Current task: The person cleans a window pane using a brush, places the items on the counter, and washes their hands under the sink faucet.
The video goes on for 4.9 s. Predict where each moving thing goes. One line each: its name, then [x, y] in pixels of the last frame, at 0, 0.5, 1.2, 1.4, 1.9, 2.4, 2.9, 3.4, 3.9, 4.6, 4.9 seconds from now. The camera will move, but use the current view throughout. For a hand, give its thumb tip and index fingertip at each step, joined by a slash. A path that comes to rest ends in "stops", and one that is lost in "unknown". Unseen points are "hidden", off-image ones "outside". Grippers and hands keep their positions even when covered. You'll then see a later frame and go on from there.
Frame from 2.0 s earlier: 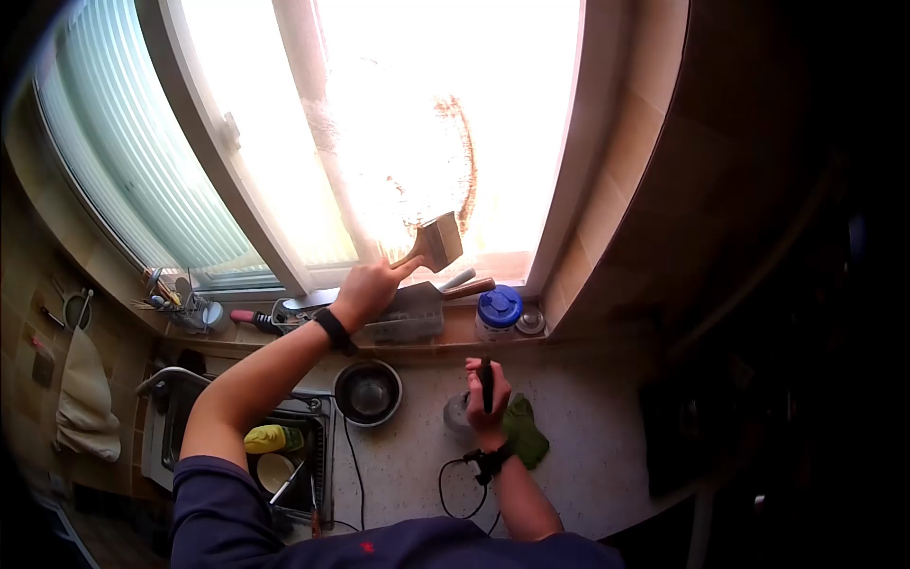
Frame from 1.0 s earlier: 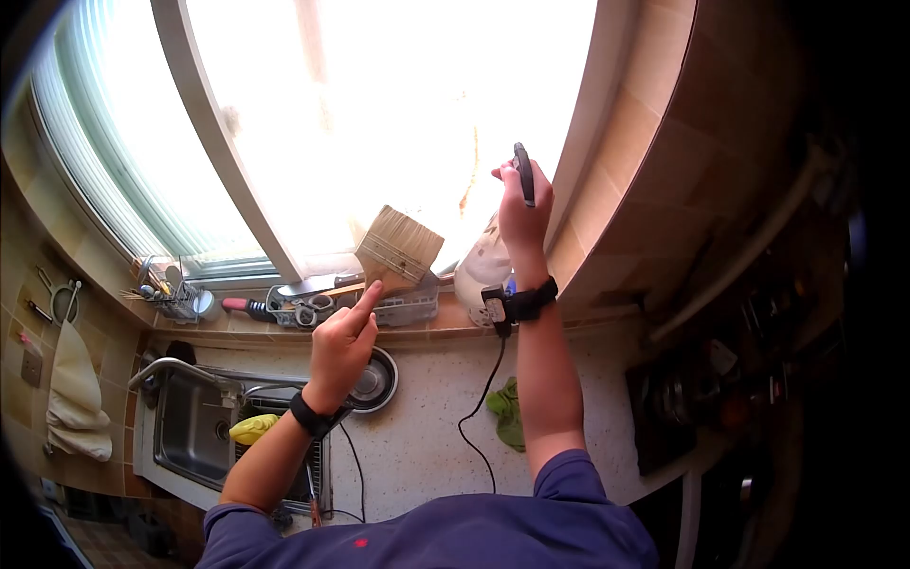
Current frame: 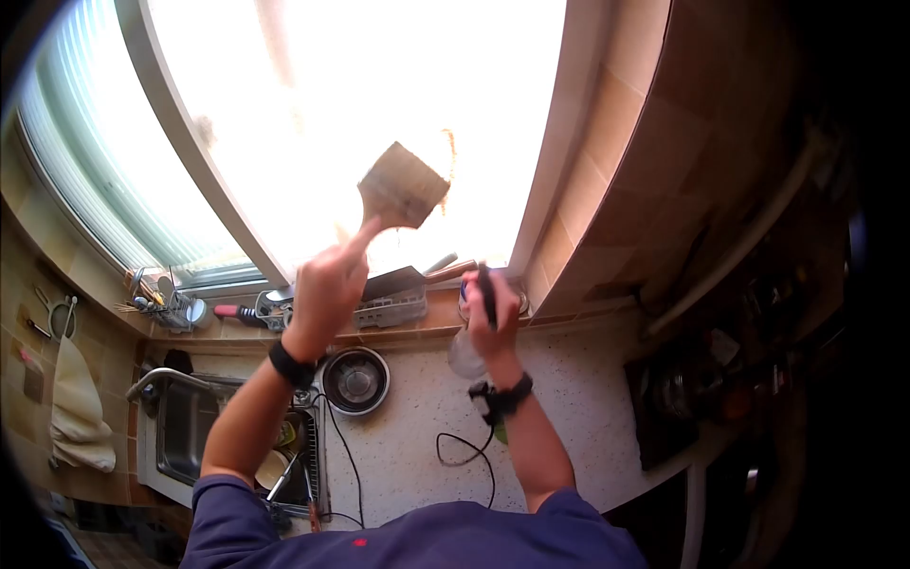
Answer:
wide wooden paintbrush: [397, 196] [419, 84] [476, 145] [387, 71] [382, 90] [348, 134] [314, 152] [254, 164] [214, 188] [215, 196] [308, 139]
clear spray bottle with black trigger: [472, 339] [441, 406] [437, 403] [435, 405] [436, 406] [436, 407] [439, 397] [379, 251] [321, 246] [324, 276] [380, 355]
left hand: [362, 254]/[376, 217] [385, 141]/[408, 114] [429, 163]/[463, 146] [384, 132]/[391, 96] [371, 150]/[378, 112] [328, 182]/[328, 146] [305, 203]/[299, 171] [280, 213]/[256, 186] [244, 242]/[220, 215] [239, 249]/[218, 222] [312, 192]/[304, 157]
right hand: [473, 285]/[470, 285] [442, 385]/[442, 373] [434, 389]/[436, 375] [428, 387]/[432, 374] [429, 387]/[430, 374] [428, 388]/[429, 374] [433, 374]/[430, 366] [343, 169]/[342, 180] [272, 146]/[274, 161] [285, 188]/[282, 191] [349, 308]/[342, 300]

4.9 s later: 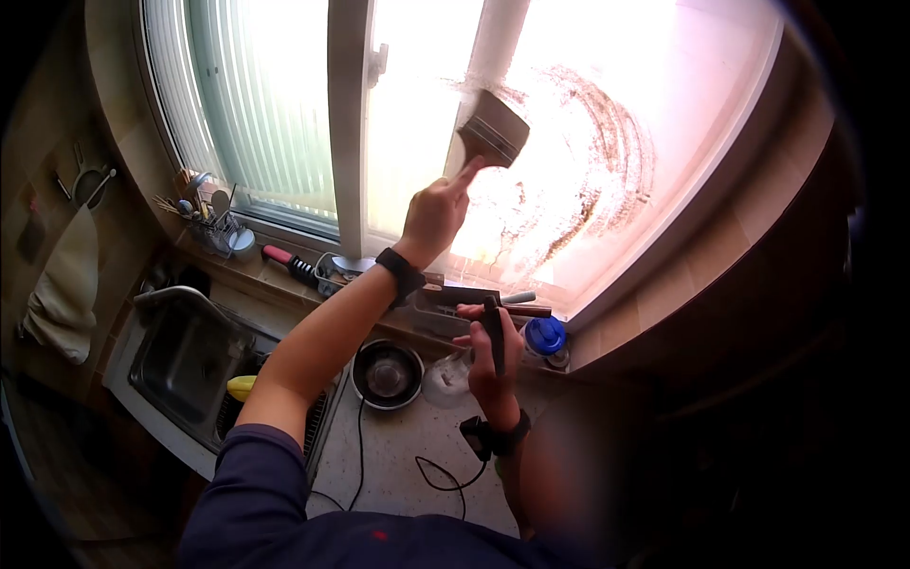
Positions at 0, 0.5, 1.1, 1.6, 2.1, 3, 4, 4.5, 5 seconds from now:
wide wooden paintbrush: [488, 139] [473, 138] [467, 100] [491, 161] [470, 347] [511, 422] [489, 442] stops
clear spray bottle with black trigger: [458, 368] [466, 439] [461, 457] [447, 469] [449, 475] [447, 486] stops
small pink scrub brush: hidden hidden [670, 457] [670, 457] [670, 457] [524, 423] [491, 431] [534, 297] [557, 167]
left hand: [464, 189]/[479, 155] [443, 179]/[458, 147] [450, 152]/[468, 118] [457, 203]/[485, 178] [454, 398]/[457, 364] [485, 436]/[484, 432] [484, 423]/[504, 407] [486, 303]/[483, 307] [531, 163]/[518, 171]
right hand: [477, 321]/[470, 311] [485, 417]/[483, 406] [475, 442]/[475, 430] [460, 456]/[460, 446] [459, 464]/[467, 450] [527, 430]/[534, 409] [502, 431]/[503, 400] [527, 425]/[514, 386] [501, 443]/[485, 433]

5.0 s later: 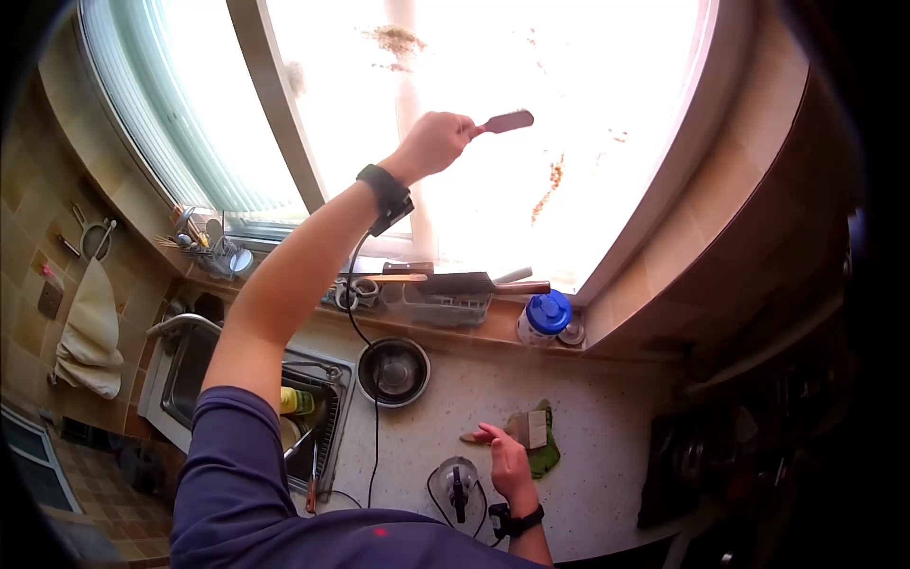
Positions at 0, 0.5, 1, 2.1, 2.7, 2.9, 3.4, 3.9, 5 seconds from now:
wide wooden paintbrush: [520, 430] [520, 430] [520, 430] [520, 430] [520, 430] [520, 430] [513, 426] [525, 418] [454, 376]
small pink scrub brush: [499, 124] [506, 149] [493, 50] [541, 147] [558, 303] [529, 398] [522, 400] [502, 399] [502, 399]
left hand: [478, 127]/[470, 139] [481, 143]/[473, 150] [467, 66]/[458, 81] [516, 144]/[503, 148] [544, 304]/[530, 312] [520, 397]/[510, 399] [497, 404]/[513, 393] [491, 425]/[492, 425] [403, 406]/[409, 387]
right hand: [495, 437]/[482, 426] [480, 439]/[469, 430] [484, 448]/[476, 441] [478, 454]/[468, 447] [491, 470]/[486, 458] [509, 474]/[510, 464] [482, 438]/[487, 426] [488, 430]/[493, 420] [438, 494]/[447, 469]

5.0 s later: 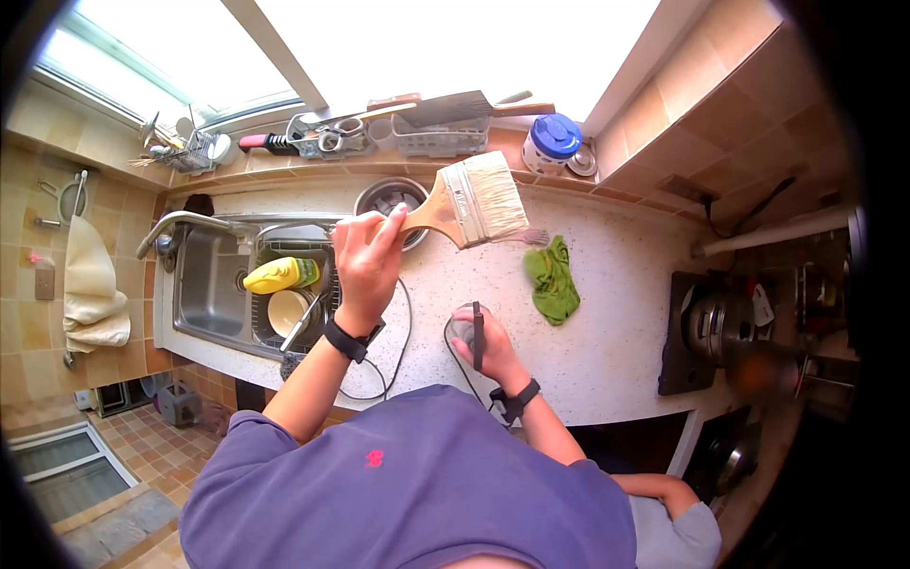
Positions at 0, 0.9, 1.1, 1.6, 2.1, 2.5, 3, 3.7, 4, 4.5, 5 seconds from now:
wide wooden paintbrush: [458, 205] [412, 112] [404, 124] [417, 108] [453, 62] outside [534, 31] outside [537, 19] outside outside
clear spray bottle with black trigger: [468, 333] [532, 157] [519, 144] [518, 164] [529, 176] [508, 248] [498, 258] [494, 259] [492, 257] [492, 263] [489, 267]
left hand: [401, 236]/[404, 209] [403, 164]/[396, 146] [392, 178]/[386, 160] [406, 165]/[404, 150] [430, 104]/[428, 113] outside/[465, 10] [507, 22]/[476, 27] [517, 11]/[493, 18] [505, 26]/[481, 32] [457, 8]/[441, 21] [461, 9]/[438, 23]
right hand: [454, 344]/[461, 313] [571, 94]/[572, 82] [565, 78]/[558, 74] [560, 89]/[550, 86] [566, 109]/[560, 113] [514, 224]/[526, 210] [499, 243]/[510, 226] [493, 245]/[507, 228] stops

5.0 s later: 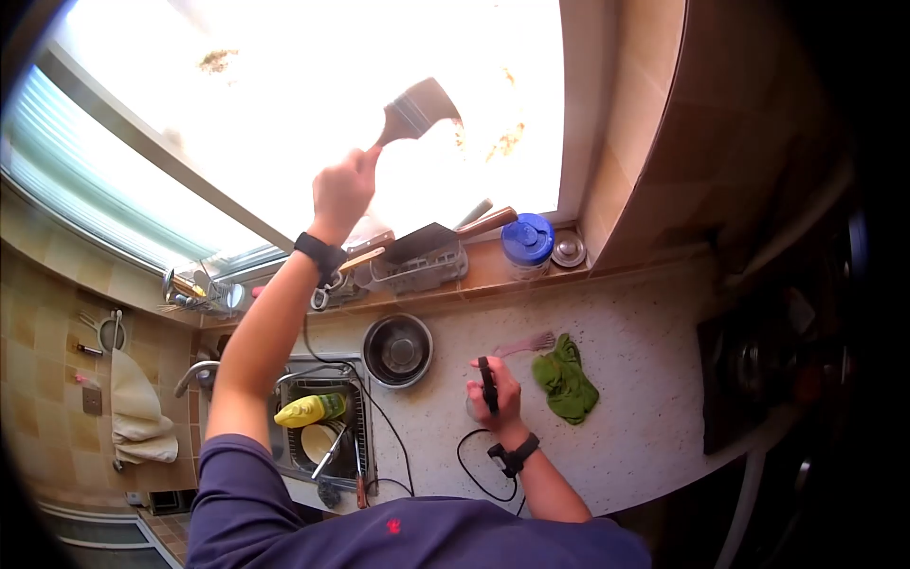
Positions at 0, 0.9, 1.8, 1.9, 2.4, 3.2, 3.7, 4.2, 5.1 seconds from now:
wide wooden paintbrush: [412, 114] [418, 116] [415, 130] [410, 126] [392, 122] [453, 175] [419, 106] [381, 99] [350, 160]
clear spray bottle with black trigger: [482, 394] [484, 392] [484, 328] [480, 301] [464, 264] [483, 324] [478, 338] [500, 254] [499, 222]
left hand: [378, 152]/[366, 172] [397, 164]/[383, 185] [389, 168]/[375, 188] [384, 164]/[370, 182] [366, 163]/[354, 183] [421, 195]/[402, 205] [394, 158]/[391, 165] [362, 158]/[362, 191] [333, 223]/[336, 256]
right hand: [470, 380]/[480, 362] [474, 378]/[485, 359] [477, 274]/[483, 267] [479, 234]/[481, 233] [451, 165]/[455, 184] [472, 270]/[479, 264] [470, 289]/[475, 282] [520, 172]/[517, 185] [533, 85]/[516, 98]

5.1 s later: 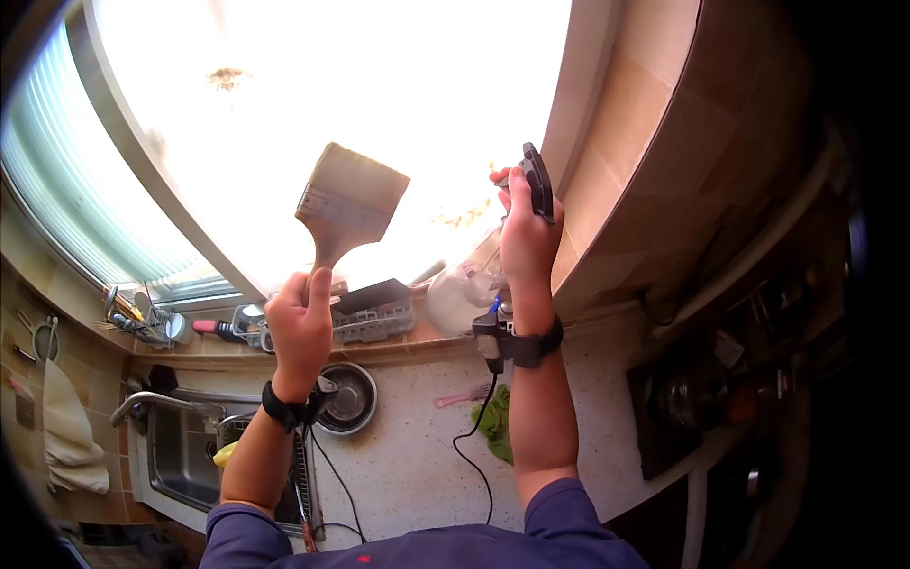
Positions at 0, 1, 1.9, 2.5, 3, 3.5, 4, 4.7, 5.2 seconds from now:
wide wooden paintbrush: [346, 212] [392, 269] [482, 163] [481, 89] [487, 146] [487, 175] [485, 194] [486, 91] [482, 137]
clear spray bottle with black trigger: [473, 284] [496, 305] [455, 403] [443, 415] stops
left hand: [323, 270]/[319, 303] [373, 316]/[372, 348] [439, 177]/[410, 195] [441, 120]/[413, 146] [447, 157]/[415, 170] [455, 178]/[423, 183] [455, 204]/[422, 213] [446, 122]/[415, 150] [442, 153]/[408, 168]
right hand: [520, 172]/[501, 180] [519, 224]/[510, 232] [452, 378]/[454, 366] [431, 404]/[437, 387] stops

